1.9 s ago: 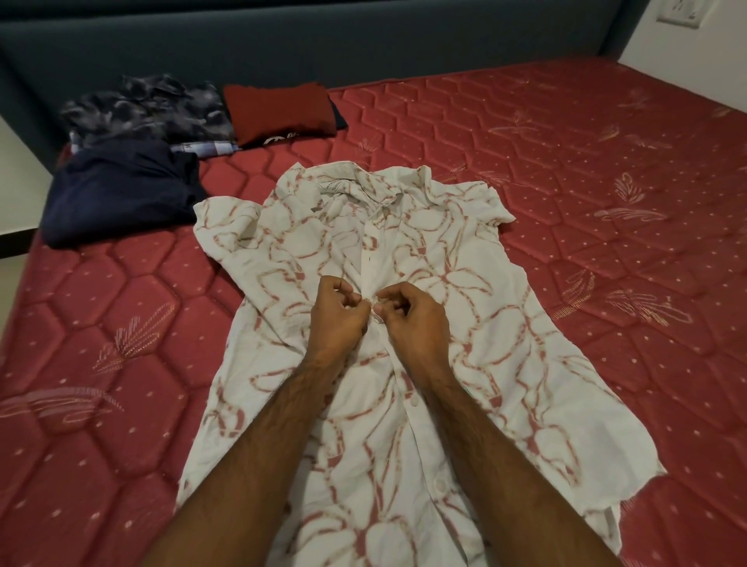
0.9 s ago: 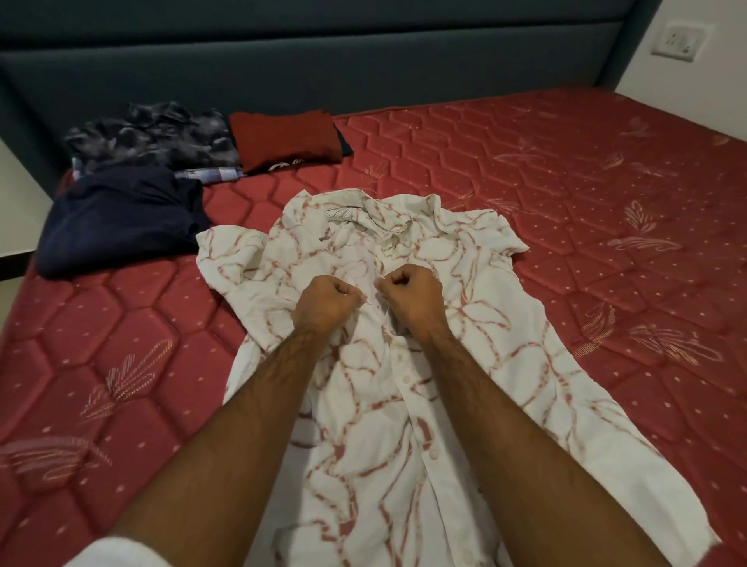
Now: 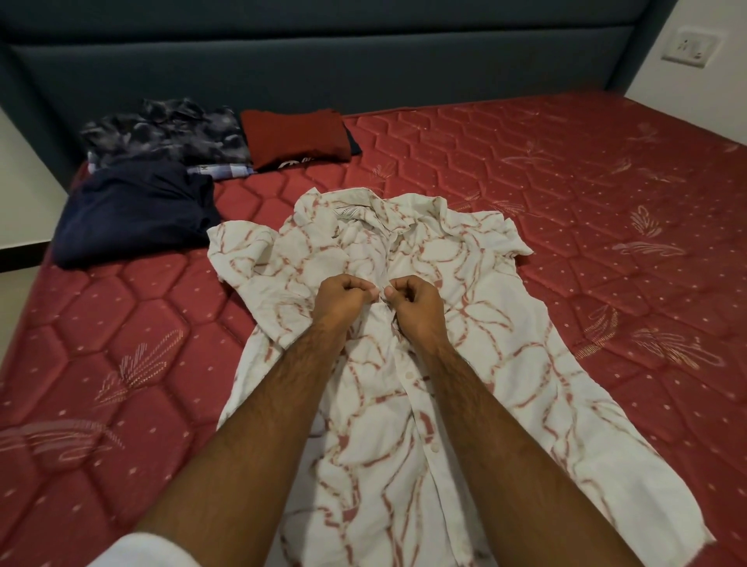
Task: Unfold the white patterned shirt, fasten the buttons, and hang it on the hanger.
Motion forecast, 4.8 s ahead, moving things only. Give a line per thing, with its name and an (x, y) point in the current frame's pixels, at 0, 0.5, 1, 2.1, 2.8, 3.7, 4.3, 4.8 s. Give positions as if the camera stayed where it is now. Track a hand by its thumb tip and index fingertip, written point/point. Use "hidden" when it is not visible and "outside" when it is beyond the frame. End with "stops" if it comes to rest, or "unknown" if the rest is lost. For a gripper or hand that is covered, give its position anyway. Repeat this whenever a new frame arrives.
white shirt with red floral pattern: (394, 386) (394, 387) (393, 389) (391, 389) (402, 417) (387, 462) outside (344, 515)
left hand: (377, 294)/(374, 290) (373, 292)/(373, 290) (370, 284)/(368, 289) (362, 293)/(350, 281) (233, 497)/(214, 458) outside outside (277, 355)/(295, 338)
right hand: (391, 288)/(389, 292) (388, 289)/(380, 291) (390, 294)/(376, 297) (380, 297)/(377, 294) outside/(451, 487) outside outside (347, 374)/(333, 366)

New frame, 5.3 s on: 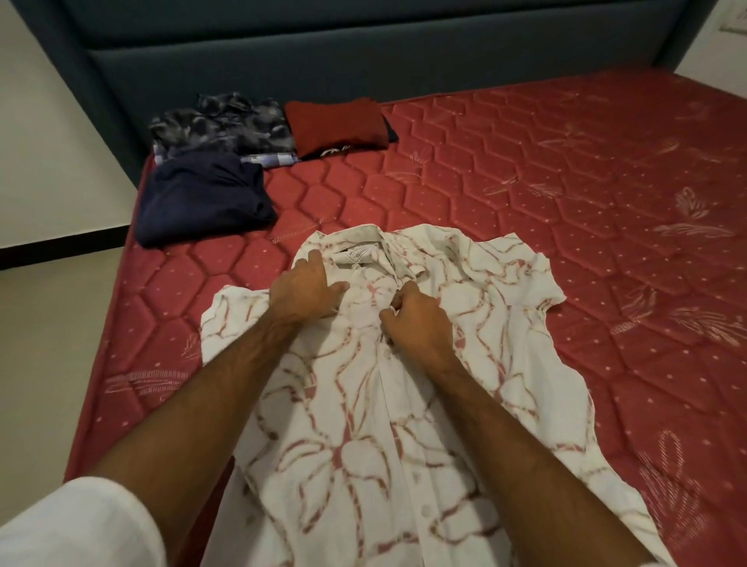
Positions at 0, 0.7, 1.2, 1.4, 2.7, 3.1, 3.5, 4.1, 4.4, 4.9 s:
left hand: (345, 284)/(318, 261) (303, 224)/(293, 234) (340, 279)/(349, 269) (347, 304)/(356, 299) (364, 312)/(365, 309) (364, 310)/(365, 308) (362, 311)/(365, 309) (357, 313)/(357, 311) (353, 316)/(344, 302) (315, 253)/(323, 225)
right hand: (386, 309)/(398, 303) (338, 321)/(337, 321) (408, 289)/(400, 277) (379, 299)/(391, 301) (379, 311)/(381, 311) (374, 313)/(375, 310) (377, 313)/(371, 311) (368, 315)/(371, 312) (368, 314)/(366, 312) (376, 243)/(388, 231)

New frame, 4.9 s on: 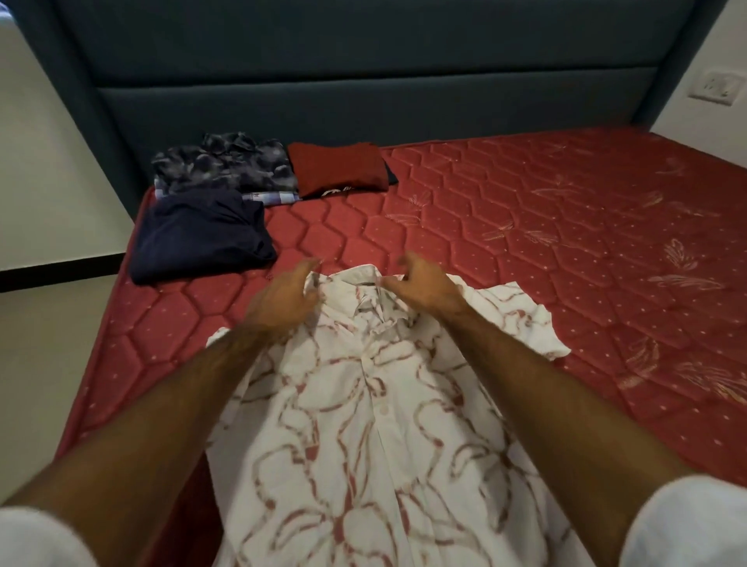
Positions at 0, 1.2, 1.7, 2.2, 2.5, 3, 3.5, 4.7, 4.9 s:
white shirt with red floral pattern: (403, 479) (399, 463) (399, 466) (391, 468) (391, 468) (395, 472) (375, 467) (377, 466) (381, 464)
left hand: (317, 296)/(325, 267) (313, 305)/(301, 304) (301, 272)/(297, 292) (310, 258)/(312, 289) (319, 282)/(300, 285) (281, 290)/(270, 306) (144, 342)/(120, 358) (387, 301)/(382, 274) (372, 296)/(381, 288)
right hand: (379, 288)/(391, 276) (414, 263)/(411, 269) (415, 256)/(414, 252) (317, 292)/(317, 295) (317, 312)/(322, 311) (351, 295)/(342, 296) (333, 281)/(332, 279) (491, 307)/(515, 294) (519, 302)/(523, 295)

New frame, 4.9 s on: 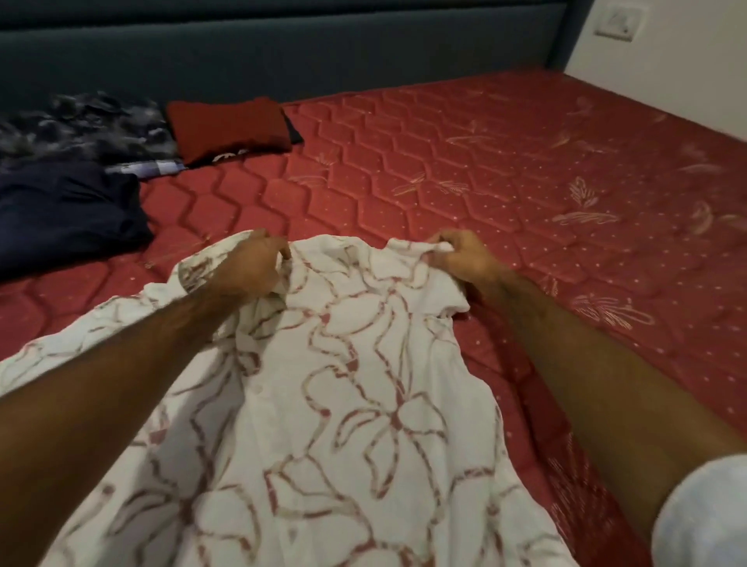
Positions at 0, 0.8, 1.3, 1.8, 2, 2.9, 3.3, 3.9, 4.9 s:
white shirt with red floral pattern: (286, 450) (285, 477) (306, 544) outside outside (284, 478) (191, 462) outside outside
left hand: (270, 270)/(281, 259) (377, 375)/(379, 348) outside outside outside outside outside unknown
right hand: (427, 257)/(431, 250) (487, 413)/(511, 419) outside outside outside/(619, 540) (22, 466)/(52, 397) outside/(15, 413) unknown

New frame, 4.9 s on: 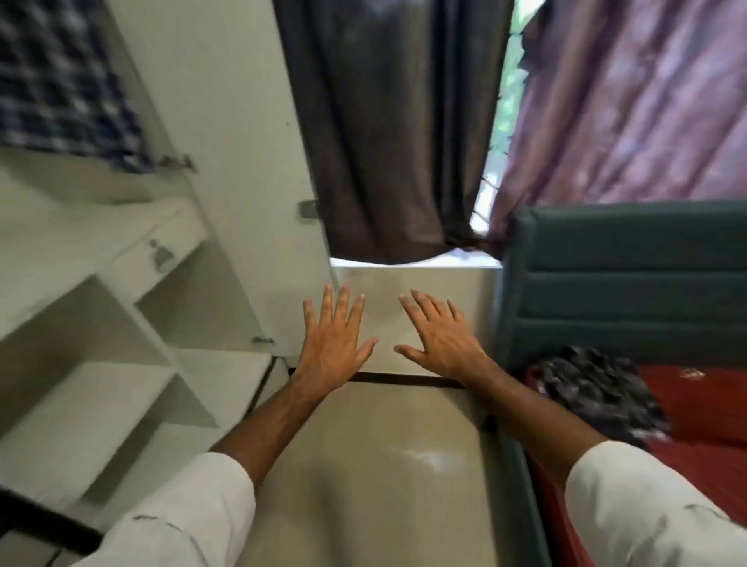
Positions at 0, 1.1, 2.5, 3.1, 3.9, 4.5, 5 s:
thin wire hanger: hidden outside (97, 251) (230, 267) (635, 414) outside outside
left hand: (367, 334)/(349, 293) outside outside (194, 253)/(215, 254) (541, 354)/(543, 352) outside outside
right hand: (386, 339)/(396, 292) (81, 271)/(50, 248) (87, 233)/(96, 240) (262, 272)/(254, 276) (637, 373)/(629, 380) outside outside

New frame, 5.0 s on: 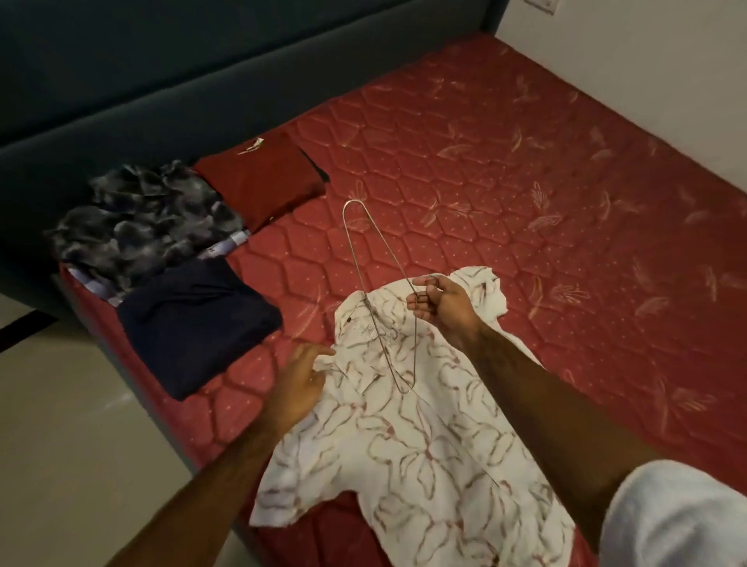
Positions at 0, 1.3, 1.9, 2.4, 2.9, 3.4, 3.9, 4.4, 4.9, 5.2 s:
thin wire hanger: (385, 298) (362, 319) (368, 322) (372, 321) (366, 317) (363, 317) stops
left hand: (320, 372)/(338, 354) (336, 361)/(339, 349) (331, 369)/(336, 361) (348, 372)/(337, 365) (341, 354)/(341, 322) (333, 327)/(332, 319) (349, 323)/(354, 310) (360, 335)/(357, 330) (361, 334)/(357, 330) (360, 328)/(354, 331)
right hand: (428, 285)/(412, 285) (354, 280)/(354, 289) (347, 327)/(355, 330) (358, 310)/(362, 313) (360, 294)/(352, 283) (347, 283)/(343, 285) (344, 272)/(336, 269) (377, 325)/(385, 331) (379, 330)/(380, 334) (379, 329)/(378, 332)

